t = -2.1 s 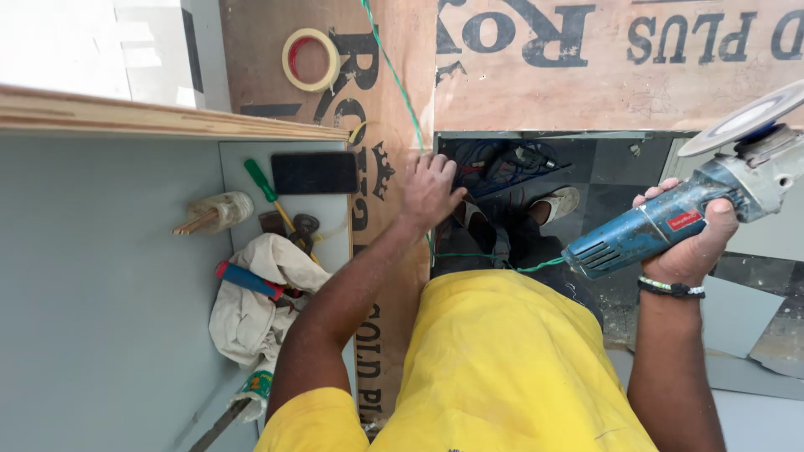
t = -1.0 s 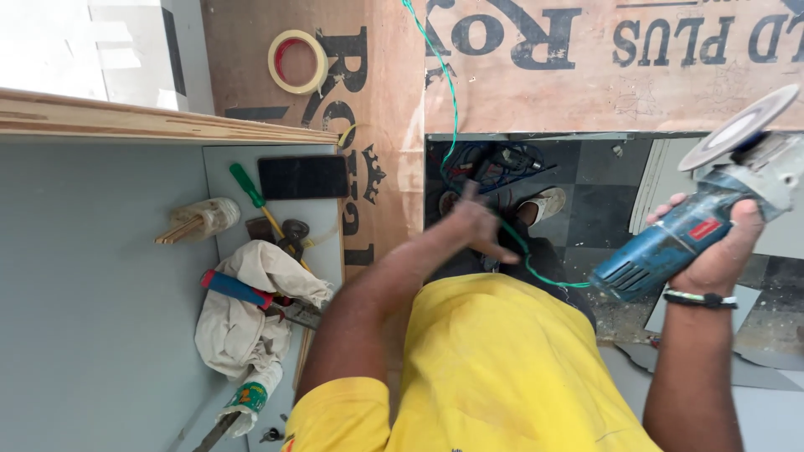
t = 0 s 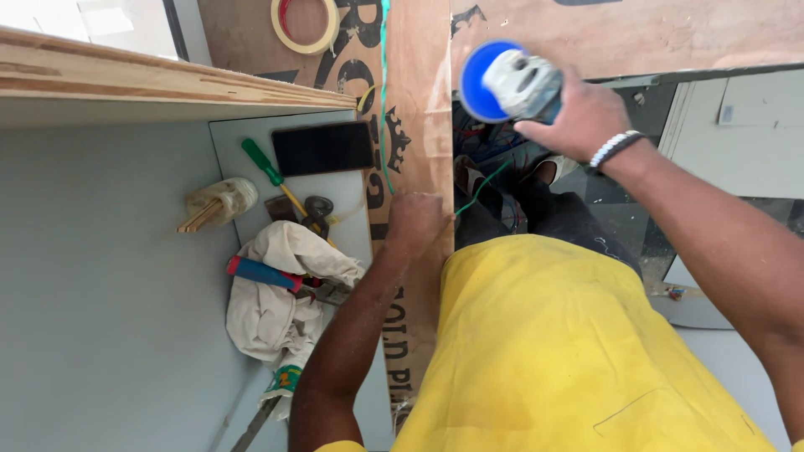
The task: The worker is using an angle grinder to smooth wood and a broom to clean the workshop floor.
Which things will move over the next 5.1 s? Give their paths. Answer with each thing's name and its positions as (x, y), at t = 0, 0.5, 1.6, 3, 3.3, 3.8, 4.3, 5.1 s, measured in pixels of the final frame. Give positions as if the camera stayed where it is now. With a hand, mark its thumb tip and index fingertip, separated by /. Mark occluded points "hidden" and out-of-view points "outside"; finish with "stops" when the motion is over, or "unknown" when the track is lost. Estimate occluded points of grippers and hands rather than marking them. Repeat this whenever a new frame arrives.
blue angle grinder: (534, 93) (534, 96) (555, 119) (587, 100) (679, 107) (572, 110) (707, 113) (681, 113)
green twisted power cord: (394, 195) (401, 195) (406, 190) (373, 175) (379, 164) (362, 122) (369, 129) (402, 153)
left hand: (454, 219)/(435, 213) (463, 232)/(442, 220) (465, 230)/(443, 222) (433, 199)/(414, 200) (450, 188)/(430, 189) (423, 165)/(409, 174) (434, 172)/(418, 177) (462, 161)/(451, 164)
right hand: (521, 131)/(569, 79) (521, 131)/(569, 89) (541, 152)/(594, 114) (559, 134)/(624, 102) (641, 127)/(714, 111) (552, 145)/(600, 114) (664, 131)/(744, 116) (649, 141)/(721, 116)

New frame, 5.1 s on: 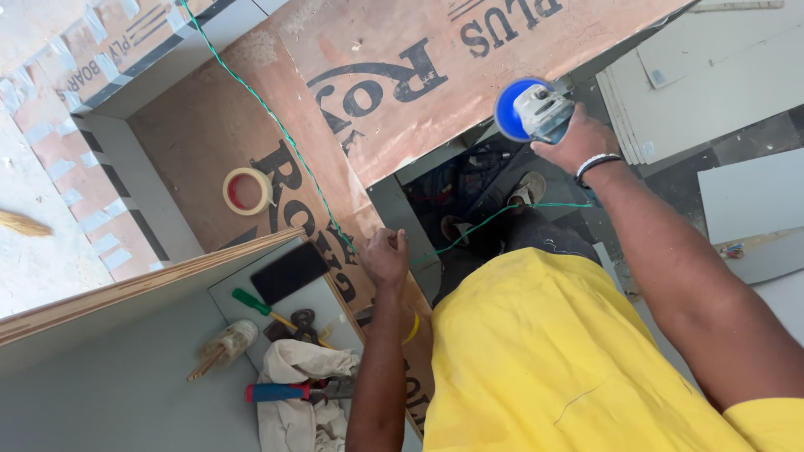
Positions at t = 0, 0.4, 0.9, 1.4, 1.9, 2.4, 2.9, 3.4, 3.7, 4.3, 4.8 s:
blue angle grinder: (548, 121) (546, 122) (606, 95) (581, 110) (611, 103) (704, 64) (711, 91) (684, 90) (709, 47) (642, 53) (661, 76)
green twisted power cord: (352, 247) (391, 192) (399, 194) (403, 139) stops
left hand: (402, 232)/(395, 239) (482, 208)/(460, 201) (454, 222)/(427, 200) (633, 207)/(607, 175) (647, 184)/(636, 157) (716, 155)/(696, 132) (727, 172)/(681, 147) (736, 173)/(690, 140) (758, 132)/(718, 100) (692, 130)/(657, 106) (713, 152)/(684, 127)
right hand: (536, 151)/(581, 107) (530, 155)/(576, 113) (585, 122)/(642, 84) (564, 136)/(612, 105) (590, 125)/(653, 94) (677, 77)/(727, 66) (697, 103)/(714, 90) (667, 109)/(710, 87) (692, 64)/(743, 41) (630, 70)/(669, 49) (645, 95)/(696, 62)

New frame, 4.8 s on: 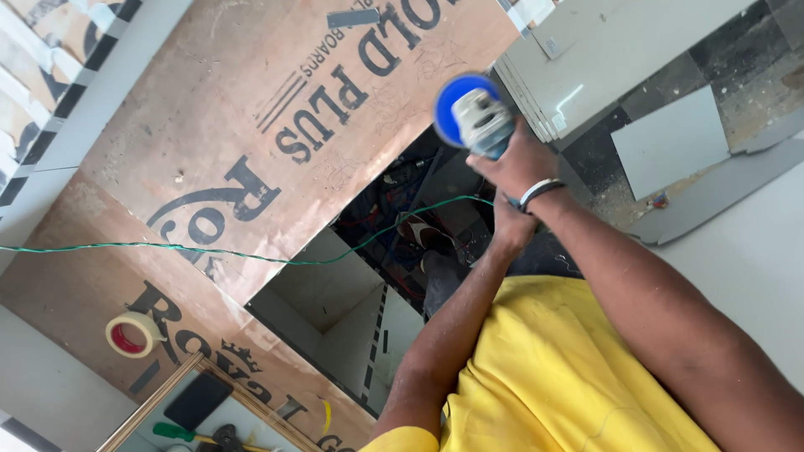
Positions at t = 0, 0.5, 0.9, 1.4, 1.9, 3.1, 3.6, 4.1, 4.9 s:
blue angle grinder: (487, 132) (473, 146) (524, 115) (615, 179) (632, 151) (642, 150) (463, 165) (432, 182) (465, 150)
left hand: (551, 201)/(527, 172) (550, 204)/(524, 175) (561, 206)/(541, 170) (401, 145)/(410, 141) (387, 142)/(401, 142) (352, 192)/(365, 193) (525, 233)/(484, 209) (501, 223)/(493, 199) (511, 226)/(505, 198)
right hand: (472, 162)/(514, 116) (463, 178)/(506, 129) (502, 146)/(544, 113) (596, 177)/(605, 165) (618, 155)/(629, 137) (636, 143)/(648, 124) (449, 194)/(463, 158) (419, 220)/(443, 172) (440, 180)/(480, 144)

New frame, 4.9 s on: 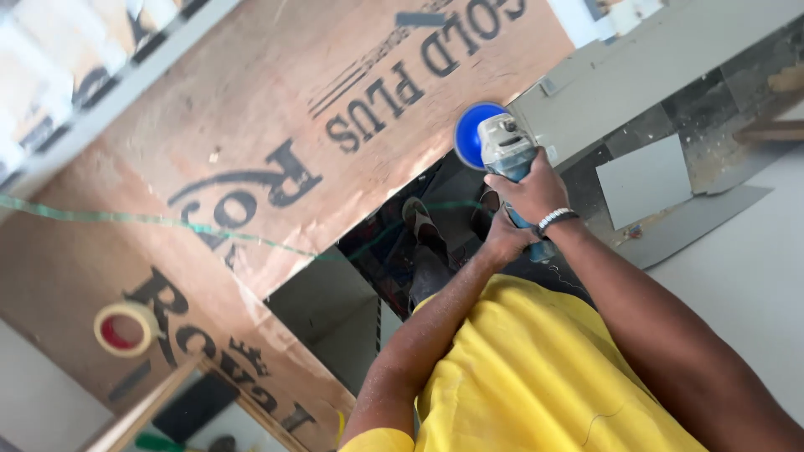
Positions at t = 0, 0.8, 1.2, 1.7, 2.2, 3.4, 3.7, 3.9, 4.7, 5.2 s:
blue angle grinder: (509, 156) (563, 117) (561, 110) (553, 106) (554, 106) (524, 111) (531, 107) (506, 122) (540, 171) (706, 244)
left hand: (546, 232)/(537, 206) (605, 191)/(596, 176) (608, 177)/(595, 160) (595, 172)/(587, 157) (597, 174)/(590, 155) (566, 196)/(566, 172) (558, 184)/(560, 169) (545, 191)/(545, 168) (533, 238)/(524, 210) (396, 148)/(407, 149)
right hand: (490, 180)/(526, 150) (551, 138)/(602, 108) (550, 129)/(601, 99) (539, 127)/(591, 95) (542, 127)/(596, 94) (514, 139)/(555, 113) (515, 133)/(564, 108) (492, 153)/(535, 125) (532, 191)/(549, 167) (713, 240)/(710, 235)

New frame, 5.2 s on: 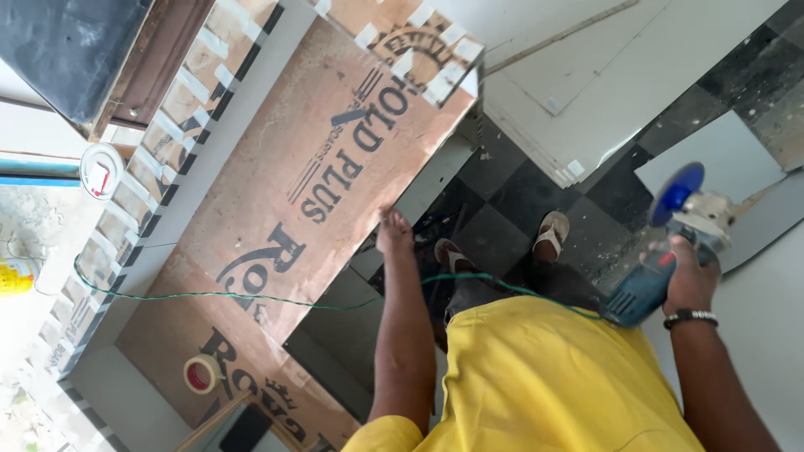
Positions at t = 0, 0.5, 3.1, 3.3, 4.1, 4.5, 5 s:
blue angle grinder: (672, 245) (751, 243) hidden (253, 46) (291, 283) (289, 275) (274, 281)
left hand: (379, 209)/(392, 208) (361, 225)/(366, 233) outside (381, 12)/(345, 36) (323, 224)/(318, 223) (330, 234)/(329, 226) (309, 244)/(306, 239)
right hand: (672, 239)/(680, 233) (769, 228)/(754, 223) unknown

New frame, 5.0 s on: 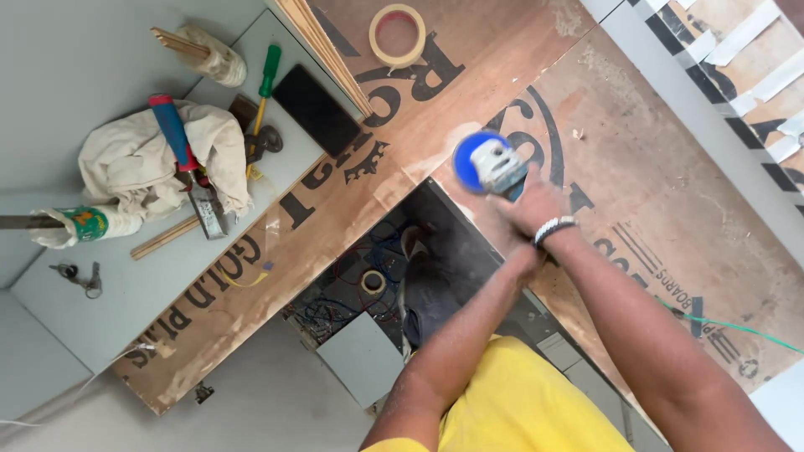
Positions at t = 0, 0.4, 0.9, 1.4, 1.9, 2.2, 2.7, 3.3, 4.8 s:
blue angle grinder: (501, 172) (519, 139) (507, 151) (541, 118) (561, 100) (559, 90) (557, 75) (562, 77) (550, 94)
left hand: (544, 235)/(543, 218) (541, 223)/(541, 207) (542, 215)/(544, 197) (561, 195)/(562, 191) (567, 184)/(566, 185) (575, 172)/(573, 174) (572, 155)/(573, 155) (584, 162)/(582, 162) (574, 176)/(574, 176)
right hand: (490, 202)/(532, 171) (497, 171)/(548, 145) (491, 167)/(551, 142) (516, 137)/(572, 124) (532, 117)/(588, 107) (534, 110)/(589, 98) (535, 96)/(588, 78) (544, 99)/(597, 72) (533, 112)/(583, 99)

